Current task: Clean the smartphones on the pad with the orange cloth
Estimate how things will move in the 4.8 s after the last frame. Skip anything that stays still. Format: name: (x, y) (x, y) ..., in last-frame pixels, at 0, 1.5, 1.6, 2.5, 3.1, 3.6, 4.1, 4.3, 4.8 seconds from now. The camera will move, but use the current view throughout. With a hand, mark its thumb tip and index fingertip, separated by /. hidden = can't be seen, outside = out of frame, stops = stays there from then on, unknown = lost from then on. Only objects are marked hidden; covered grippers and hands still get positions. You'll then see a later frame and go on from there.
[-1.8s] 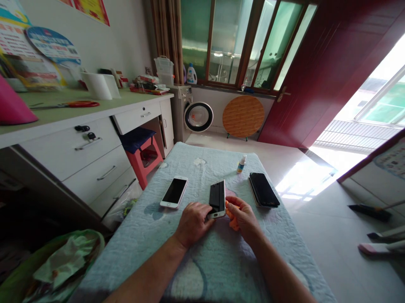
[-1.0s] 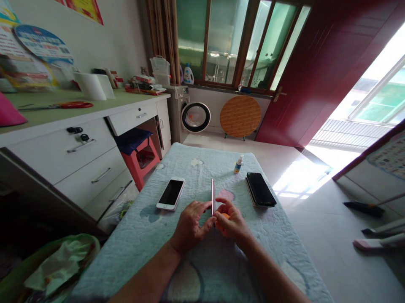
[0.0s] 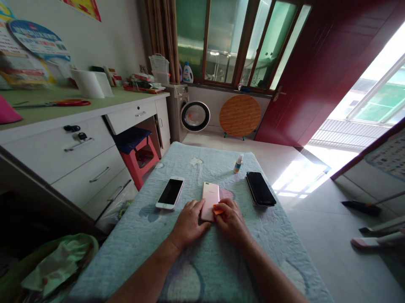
orange cloth: (218, 211) (212, 219) (211, 216) (212, 198) (216, 197) (222, 193) (224, 220) (224, 222) (222, 191)
right hand: (218, 215)/(213, 210) (214, 217)/(211, 222) (214, 214)/(211, 219) (214, 200)/(209, 200) (219, 197)/(214, 200) (222, 193)/(220, 196) (223, 221)/(221, 228) (224, 223)/(221, 228) (223, 191)/(221, 194)

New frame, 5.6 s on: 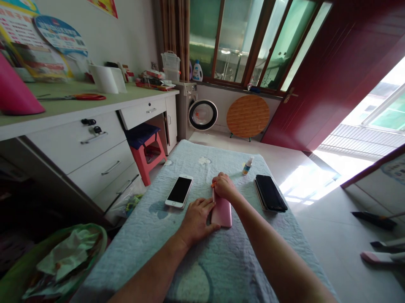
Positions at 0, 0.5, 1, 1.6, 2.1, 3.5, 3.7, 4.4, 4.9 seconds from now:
orange cloth: (214, 184) (227, 187) (218, 186) (227, 186) (215, 185) (215, 208) (222, 197) (215, 204) (223, 203)
left hand: (222, 227)/(219, 204) (220, 227)/(218, 205) (222, 227)/(219, 204) (220, 227)/(218, 205) (223, 227)/(219, 204) (221, 226)/(217, 203) (222, 227)/(218, 202) (221, 225)/(213, 196) (223, 228)/(218, 204)
right hand: (216, 184)/(212, 185) (229, 186)/(227, 189) (219, 184)/(219, 188) (228, 185)/(225, 188) (217, 183)/(214, 186) (218, 208)/(214, 212) (224, 195)/(220, 198) (217, 204)/(214, 209) (226, 203)/(222, 207)

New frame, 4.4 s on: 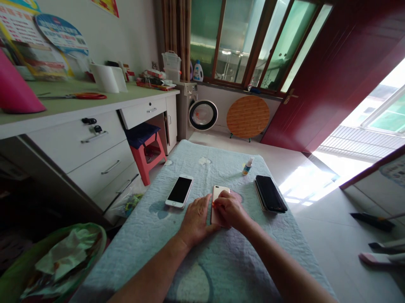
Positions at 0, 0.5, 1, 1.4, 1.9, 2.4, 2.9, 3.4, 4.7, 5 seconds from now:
orange cloth: (215, 205) (223, 204) (221, 192) (218, 208) (226, 199) (224, 211) (224, 209) (224, 208) (222, 186) (216, 184)
left hand: (221, 225)/(213, 197) (222, 229)/(218, 204) (221, 228)/(218, 203) (223, 228)/(218, 205) (221, 227)/(217, 204) (221, 227)/(219, 206) (215, 225)/(219, 208) (218, 227)/(219, 206) (216, 221)/(219, 201) (217, 221)/(219, 201)
right hand: (217, 205)/(214, 209) (226, 203)/(222, 207) (223, 193)/(219, 196) (221, 212)/(216, 215) (228, 201)/(223, 201) (229, 214)/(222, 215) (228, 211)/(222, 211) (226, 208)/(221, 213) (223, 186)/(220, 190) (218, 188)/(214, 188)

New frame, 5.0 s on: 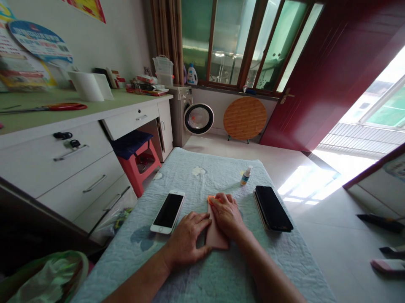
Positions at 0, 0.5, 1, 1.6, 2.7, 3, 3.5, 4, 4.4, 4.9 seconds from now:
rose gold smartphone: (216, 226) (217, 223) (217, 211) (217, 220) stops
orange cloth: (211, 200) (222, 206) (209, 241) (224, 246) hidden hidden (226, 218) (233, 244) (231, 224) (220, 214)
left hand: (212, 250)/(214, 222) (213, 251)/(214, 222) (213, 254)/(214, 221) (204, 241)/(214, 223) (205, 236)/(214, 223) (203, 237)/(213, 223) (216, 251)/(213, 222) (217, 251)/(214, 221) (215, 248)/(214, 220) (216, 242)/(215, 217)
right hand: (213, 205)/(209, 204) (224, 204)/(220, 210) (210, 239)/(208, 248) (224, 247)/(222, 250) (215, 249)/(208, 244) (217, 246)/(212, 243) (226, 216)/(225, 218) (227, 241)/(224, 242) (225, 211)/(225, 212) (223, 216)/(218, 222)

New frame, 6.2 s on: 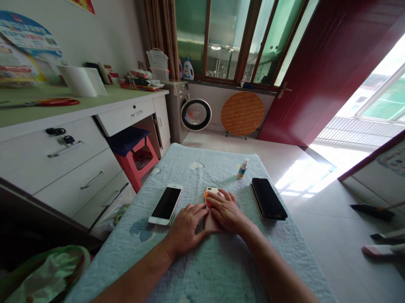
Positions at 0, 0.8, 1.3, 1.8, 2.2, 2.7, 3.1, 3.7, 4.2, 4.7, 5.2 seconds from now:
rose gold smartphone: (212, 214) (212, 215) (212, 215) (212, 215) (214, 210) (215, 210) (215, 205) (213, 211) (215, 202) (214, 210) (215, 209)
orange cloth: (208, 198) (207, 193) (207, 194) (208, 193) (219, 190) (226, 209) (230, 240) (217, 205) (206, 231) (223, 212) (227, 210)
right hand: (212, 208)/(204, 201) (211, 202)/(205, 192) (210, 203)/(205, 193) (209, 203)/(204, 194) (219, 198)/(216, 192) (226, 205)/(224, 213) (214, 232)/(211, 240) (215, 202)/(209, 198) (214, 228)/(208, 243) (226, 211)/(220, 216) (228, 208)/(224, 209)

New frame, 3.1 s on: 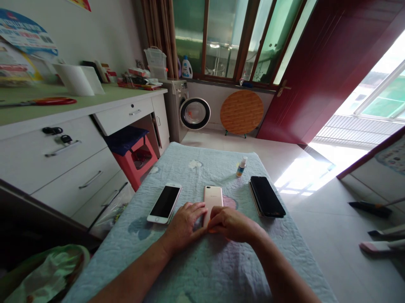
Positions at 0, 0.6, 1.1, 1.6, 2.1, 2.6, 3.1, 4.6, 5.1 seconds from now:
orange cloth: (227, 237) (215, 203) (204, 228) (221, 210) (225, 208) (228, 233) (233, 209) (240, 205) (240, 205)
right hand: (212, 229)/(209, 237) (214, 200)/(207, 196) (212, 226)/(206, 240) (224, 209)/(218, 214) (226, 206)/(223, 207) (232, 238)/(227, 243) (237, 209)/(232, 212) (207, 211)/(206, 200) (206, 219)/(205, 202)

